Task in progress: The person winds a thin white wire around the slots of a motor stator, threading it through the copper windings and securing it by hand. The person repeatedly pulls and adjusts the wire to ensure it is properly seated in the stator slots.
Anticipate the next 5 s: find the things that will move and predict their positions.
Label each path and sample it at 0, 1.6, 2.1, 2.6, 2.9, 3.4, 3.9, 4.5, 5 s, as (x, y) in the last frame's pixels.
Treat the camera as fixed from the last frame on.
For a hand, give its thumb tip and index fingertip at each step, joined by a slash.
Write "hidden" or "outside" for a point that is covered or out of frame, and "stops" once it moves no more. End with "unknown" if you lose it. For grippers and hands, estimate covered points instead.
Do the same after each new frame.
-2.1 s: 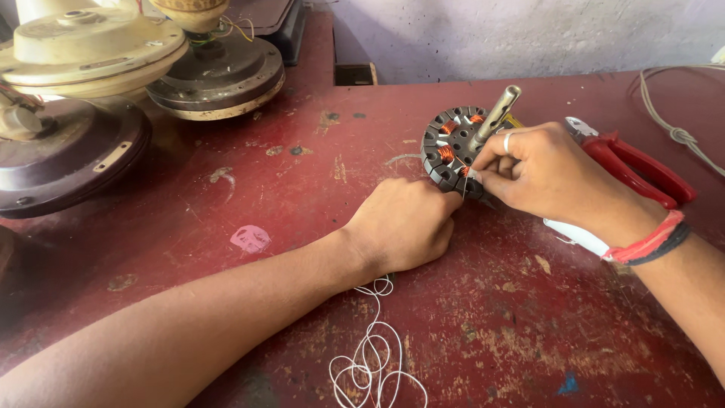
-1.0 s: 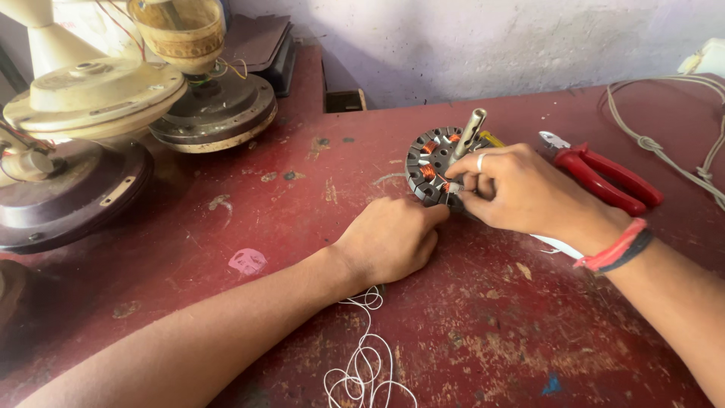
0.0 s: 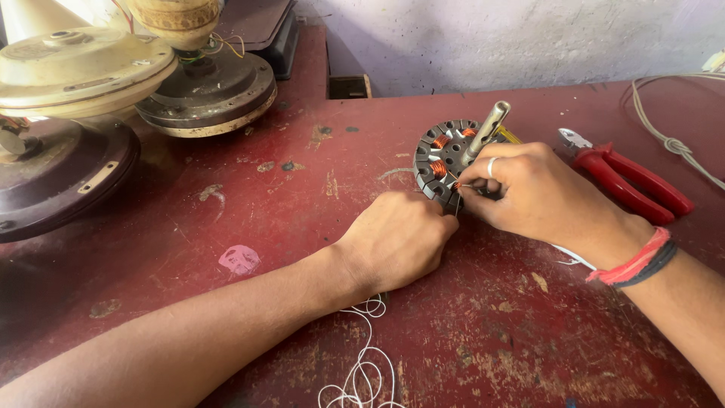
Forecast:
thin white wire: (367, 338) (380, 317) (380, 319) (359, 309) (346, 311) (351, 328) (350, 351) (476, 235) (476, 307)
right hand: (465, 197)/(458, 180) (490, 146)/(482, 147) (535, 116)/(518, 121) (424, 238)/(415, 237) (588, 93)/(571, 97) (515, 137)/(507, 132) (475, 191)/(455, 177) (498, 159)/(485, 151) (531, 118)/(524, 121)

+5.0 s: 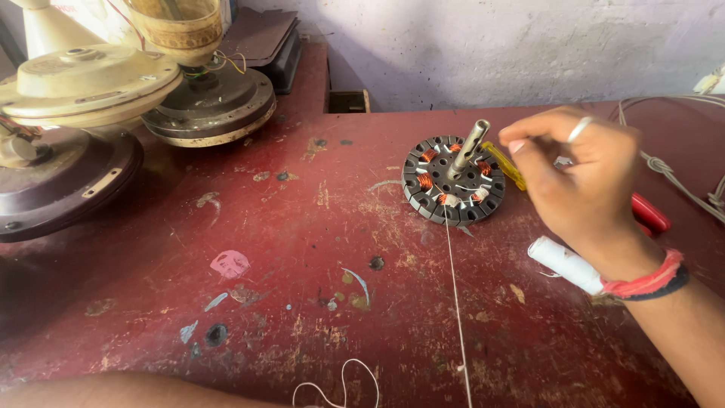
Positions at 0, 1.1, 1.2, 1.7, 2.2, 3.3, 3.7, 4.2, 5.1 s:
thin white wire: (459, 317) (354, 279) (354, 280) (328, 245) (306, 266) (258, 226) (254, 224) stops
left hand: outside (450, 187)/(448, 198) (451, 184)/(453, 192) (329, 153)/(348, 161) (285, 6)/(301, 38) outside/(245, 41) (224, 137)/(281, 116) (330, 211)/(389, 120) (420, 174)/(417, 155)
right hand: (515, 135)/(508, 137) (467, 203)/(434, 168) (456, 207)/(441, 198) (517, 170)/(508, 196) (479, 371)/(450, 370) (604, 100)/(592, 122) (597, 92)/(595, 98) (488, 143)/(498, 136) (462, 183)/(456, 173)

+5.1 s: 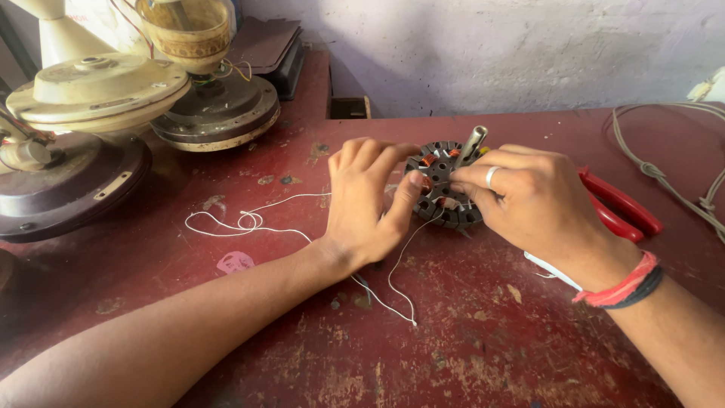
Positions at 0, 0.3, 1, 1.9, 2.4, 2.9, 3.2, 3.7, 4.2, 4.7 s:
left hand: (420, 177)/(417, 159) (440, 191)/(438, 197) (441, 195)/(444, 192) (443, 198)/(442, 207) (441, 197)/(440, 205) (415, 191)/(416, 207) (432, 198)/(443, 224) (430, 191)/(425, 205) (426, 192)/(426, 209) (418, 187)/(434, 209)
right hand: (461, 186)/(455, 176) (459, 183)/(455, 177) (454, 183)/(446, 178) (486, 157)/(486, 150) (458, 181)/(452, 186) (480, 202)/(470, 182) (465, 225)/(448, 201) (464, 228)/(457, 209) (465, 228)/(459, 210) (466, 229)/(463, 210)

